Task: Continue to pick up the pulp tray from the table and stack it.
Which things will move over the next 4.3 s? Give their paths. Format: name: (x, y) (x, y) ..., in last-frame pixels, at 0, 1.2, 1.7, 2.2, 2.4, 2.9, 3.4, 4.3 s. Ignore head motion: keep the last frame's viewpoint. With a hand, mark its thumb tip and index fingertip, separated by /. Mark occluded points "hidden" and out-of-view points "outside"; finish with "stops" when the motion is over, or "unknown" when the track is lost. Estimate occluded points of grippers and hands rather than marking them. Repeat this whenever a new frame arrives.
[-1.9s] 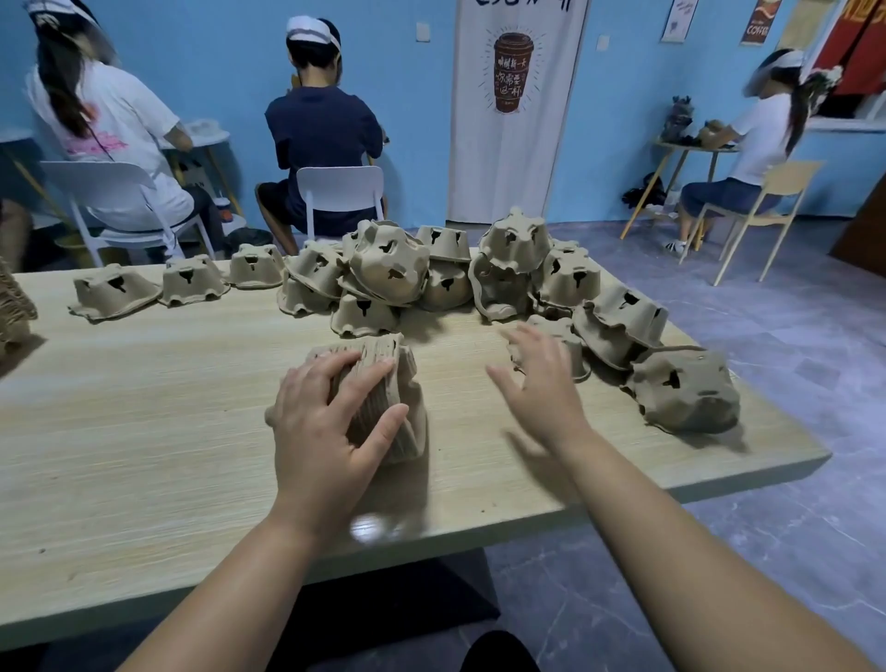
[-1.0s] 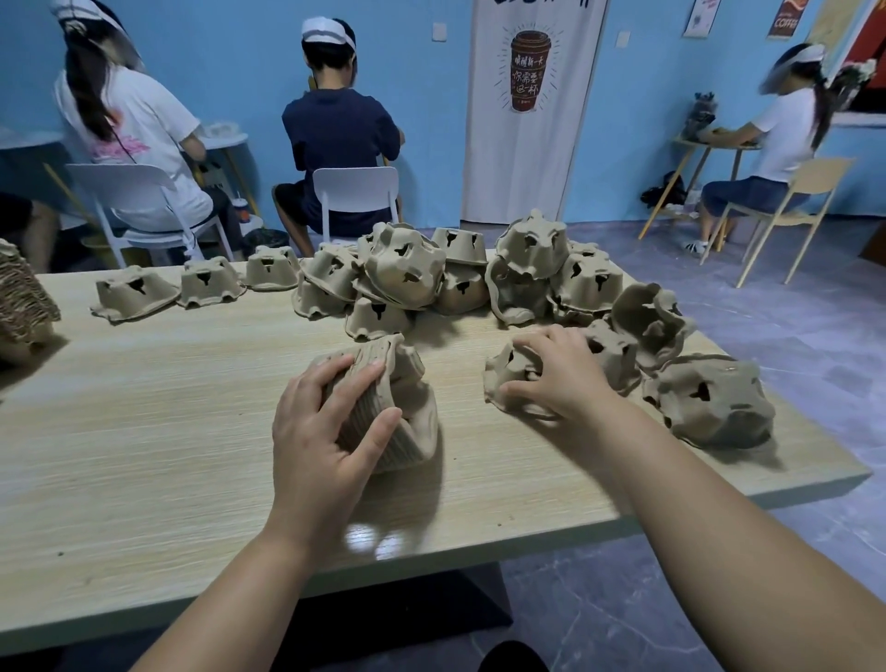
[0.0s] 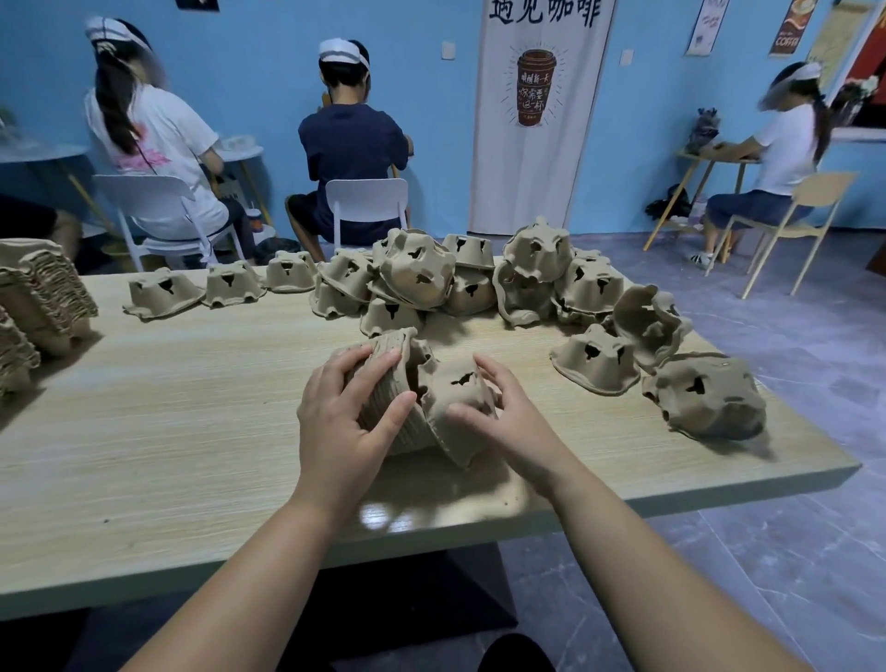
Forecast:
stack of nested pulp trays: (388, 395) (398, 394) (399, 393) (379, 385) (380, 388) (395, 381) (408, 387) (399, 391)
brown pulp cup tray: (458, 407) (503, 390) (499, 374) (430, 368) (422, 369) (426, 368) hidden hidden
brown pulp cup tray: (595, 360) (595, 360) (595, 360) (595, 360) (595, 360) (595, 360) (587, 349) (471, 393)
right hand: (441, 405)/(468, 355) (496, 397)/(508, 388) (505, 370)/(496, 360) (435, 395)/(429, 396) (434, 397)/(422, 385) (423, 420)/(404, 392) (566, 367)/(593, 328) (478, 385)/(477, 366)

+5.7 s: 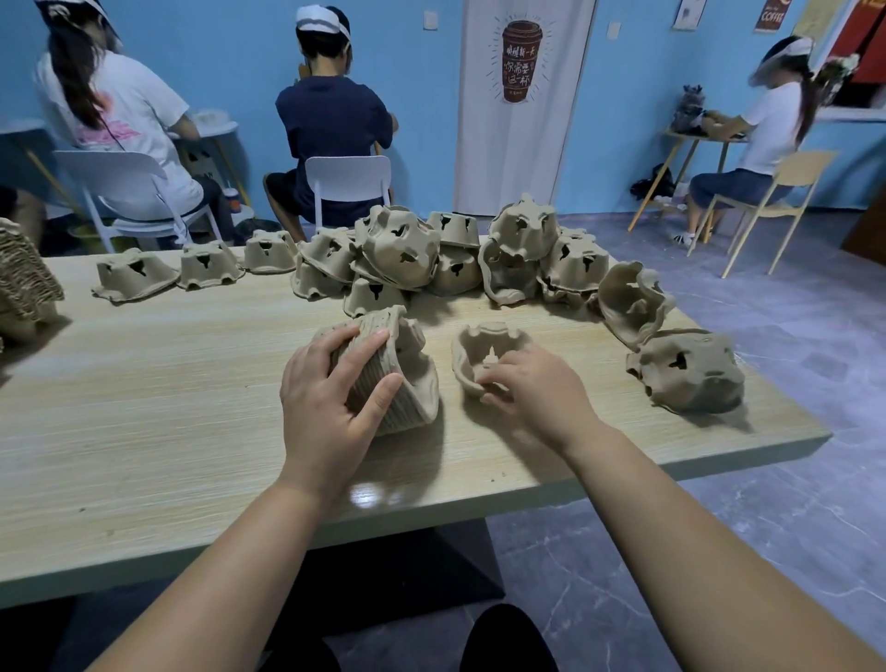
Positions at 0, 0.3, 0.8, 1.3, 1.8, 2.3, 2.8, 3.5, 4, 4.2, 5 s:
stack of nested pulp trays: (388, 371) (389, 371) (381, 373) (385, 368) (407, 375) (400, 373) (390, 371) (383, 371) (384, 372) (385, 373) (377, 367)
brown pulp cup tray: (487, 358) (481, 362) (421, 356) (418, 358) hidden hidden hidden hidden hidden hidden hidden
brown pulp cup tray: (688, 371) (688, 371) (688, 371) (688, 371) (685, 371) (672, 367) (471, 385) (465, 370) (473, 362) (474, 379) (437, 350)
left hand: (391, 369)/(381, 326) (392, 370)/(382, 327) (392, 369)/(381, 326) (394, 372)/(393, 325) (416, 373)/(406, 341) (398, 371)/(391, 331) (394, 371)/(388, 329) stops
right hand: (484, 402)/(480, 385) (478, 370)/(477, 359) (431, 386)/(429, 361) (422, 396)/(404, 370) (642, 375)/(669, 349) (657, 376)/(707, 345) (482, 383)/(492, 350) (450, 414)/(469, 327) (508, 343)/(505, 338) (489, 372)/(513, 331) (438, 346)/(441, 328)

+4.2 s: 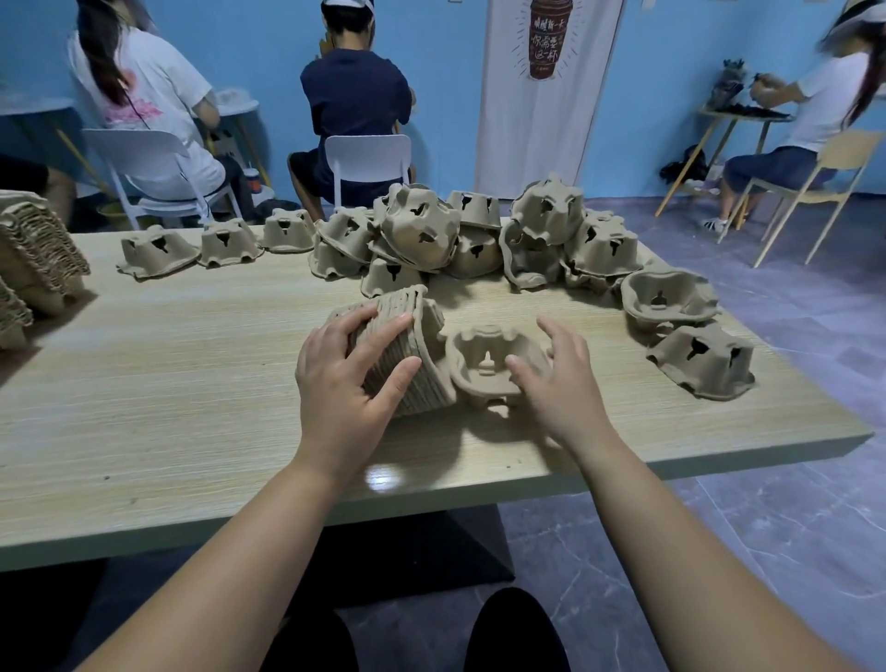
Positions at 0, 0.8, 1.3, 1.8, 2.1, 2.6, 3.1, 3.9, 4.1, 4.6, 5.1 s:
stack of nested pulp trays: (401, 353) (394, 347) (393, 346) (399, 341) (418, 353) stops
brown pulp cup tray: (491, 363) (454, 331) (433, 336) (430, 331) hidden hidden hidden hidden hidden hidden hidden
brown pulp cup tray: (703, 360) (703, 360) (703, 360) (703, 360) (703, 360) (688, 354) (626, 368) (537, 362) (546, 360) (541, 361) (543, 354)
left hand: (409, 351)/(400, 306) (410, 351)/(402, 306) (408, 353)/(401, 310) (418, 351)/(400, 298) (435, 353)/(427, 315) (422, 347)/(414, 307) stops
right hand: (508, 356)/(533, 315) (456, 327)/(460, 308) (445, 355)/(430, 329) (428, 368)/(415, 359) (511, 354)/(504, 333) (665, 363)/(707, 341) (618, 373)/(654, 344) (563, 336)/(542, 355) (606, 326)/(596, 322) (533, 405)/(558, 354) (500, 375)/(518, 349)

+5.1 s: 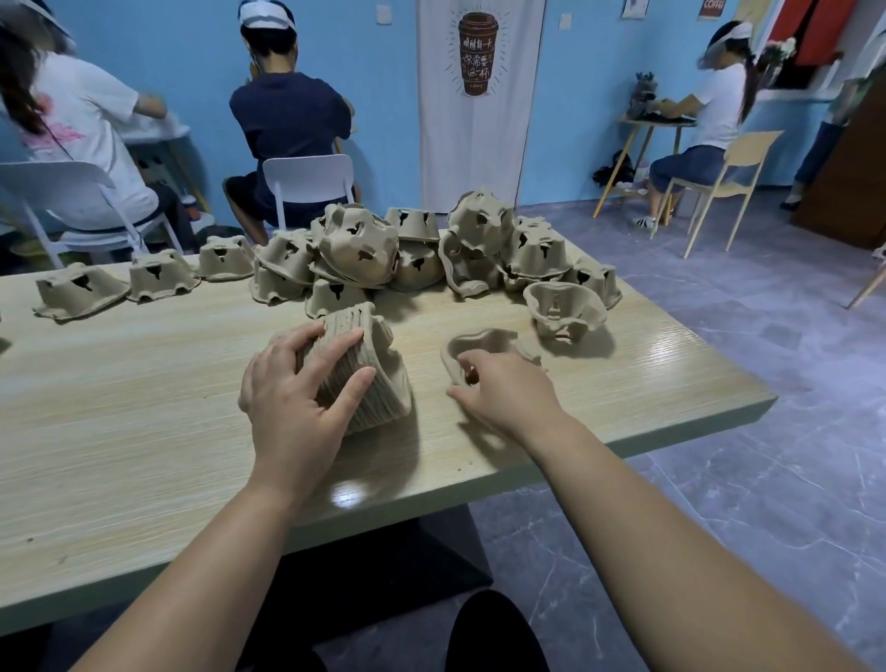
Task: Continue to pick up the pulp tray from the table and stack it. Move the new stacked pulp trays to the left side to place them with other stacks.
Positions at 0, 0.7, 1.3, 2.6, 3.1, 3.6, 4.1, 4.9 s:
stack of nested pulp trays: (361, 370) (357, 369) (341, 366) (215, 359) (172, 326) (67, 303) outside outside
brown pulp cup tray: (482, 358) (443, 324) (372, 356) hidden hidden hidden hidden hidden
left hand: (364, 366)/(355, 328) (361, 366)/(352, 327) (357, 368)/(349, 327) (152, 332)/(158, 307) (93, 308)/(134, 314) (148, 381)/(28, 334) outside outside
right hand: (445, 382)/(461, 355) (470, 358)/(462, 315) (380, 382)/(357, 361) (278, 324)/(276, 306) (230, 302)/(242, 297) (177, 316)/(175, 314) outside outside/(5, 321)

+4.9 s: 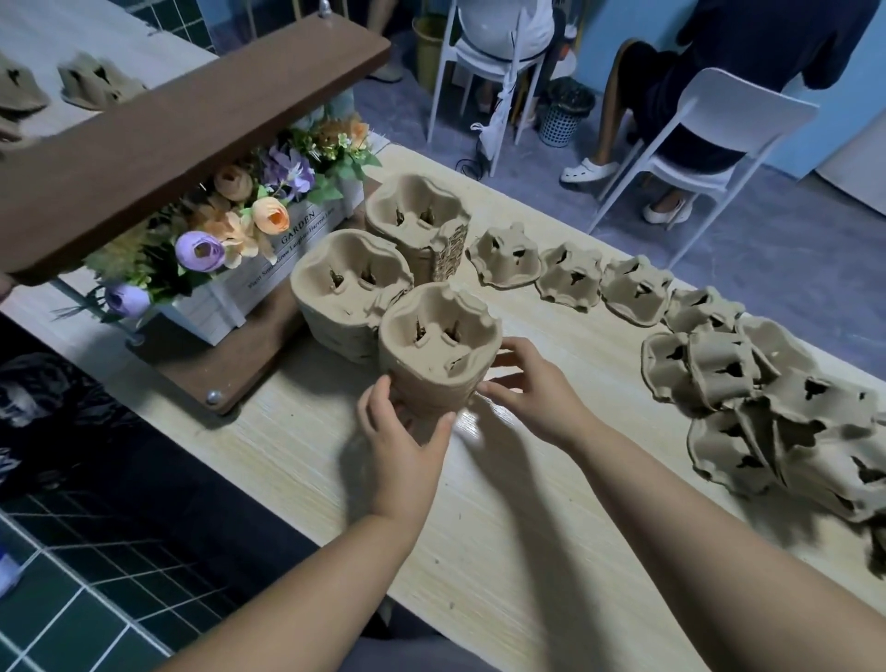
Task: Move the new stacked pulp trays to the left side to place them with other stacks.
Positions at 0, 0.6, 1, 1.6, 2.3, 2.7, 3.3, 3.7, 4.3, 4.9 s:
brown pulp cup tray: (505, 256) (505, 256) (505, 256) (505, 256) (525, 280) (584, 351) (598, 494) (617, 518) (592, 509) (649, 543)
brown pulp cup tray: (570, 274) (570, 274) (570, 274) (570, 274) (564, 302) (629, 430) (684, 584) (690, 596) (709, 586) (797, 610)
left hand: (453, 416)/(387, 376) (458, 412)/(387, 365) (439, 426)/(397, 392) (580, 317)/(563, 281) (519, 268)/(528, 243) (590, 354)/(591, 306) (620, 518)/(610, 453) (617, 536)/(620, 476) (567, 488)/(566, 481) (618, 515)/(633, 518)
right hand: (475, 385)/(487, 342) (477, 388)/(488, 345) (489, 411)/(490, 355) (650, 337)/(647, 300) (564, 304)/(574, 260) (637, 436)/(650, 387) (694, 602)/(704, 538) (703, 611)/(718, 548) (731, 594)/(741, 550) (851, 614)/(857, 628)

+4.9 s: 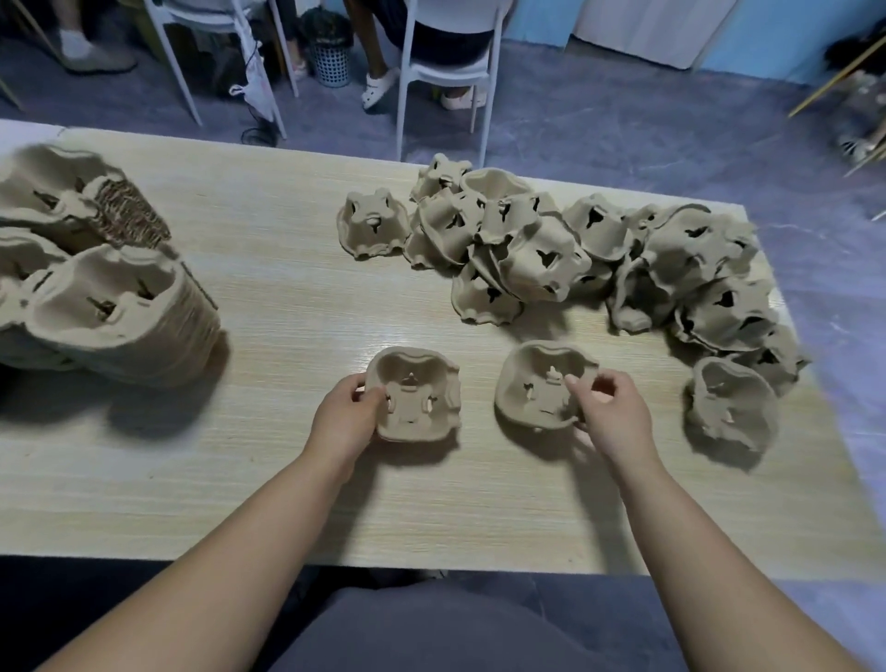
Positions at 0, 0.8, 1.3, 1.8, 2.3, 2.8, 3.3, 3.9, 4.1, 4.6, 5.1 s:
brown pulp cup tray: (413, 395) (416, 412) (419, 408) (445, 370) (455, 385) (449, 394) (416, 397) (427, 383) stops
brown pulp cup tray: (544, 387) (424, 391) (422, 396) (446, 361) (456, 375) (450, 384) (417, 388) (429, 375) (429, 375) (427, 376) hidden
brown pulp cup tray: (543, 258) (543, 258) (543, 258) (545, 253) (560, 325) (544, 400) (507, 406) (526, 396) (525, 396) (507, 344) (439, 369)
left hand: (379, 386)/(388, 381) (368, 367)/(393, 390) (384, 399)/(386, 383) (411, 362)/(414, 350) (419, 372)/(420, 359) (414, 381)/(415, 365) (380, 388)/(384, 370) (391, 382)/(392, 365) (392, 380)/(381, 352) (388, 371)/(399, 360) (394, 361)/(406, 370)
right hand: (561, 368)/(579, 376) (457, 374)/(464, 384) (471, 371)/(488, 358) (503, 257)/(563, 217) (576, 357)/(583, 336) (561, 352)/(569, 347) (503, 374)/(510, 332) (571, 385)/(588, 395) (542, 361)/(554, 330) (546, 349)/(538, 346) (476, 357)/(477, 351)

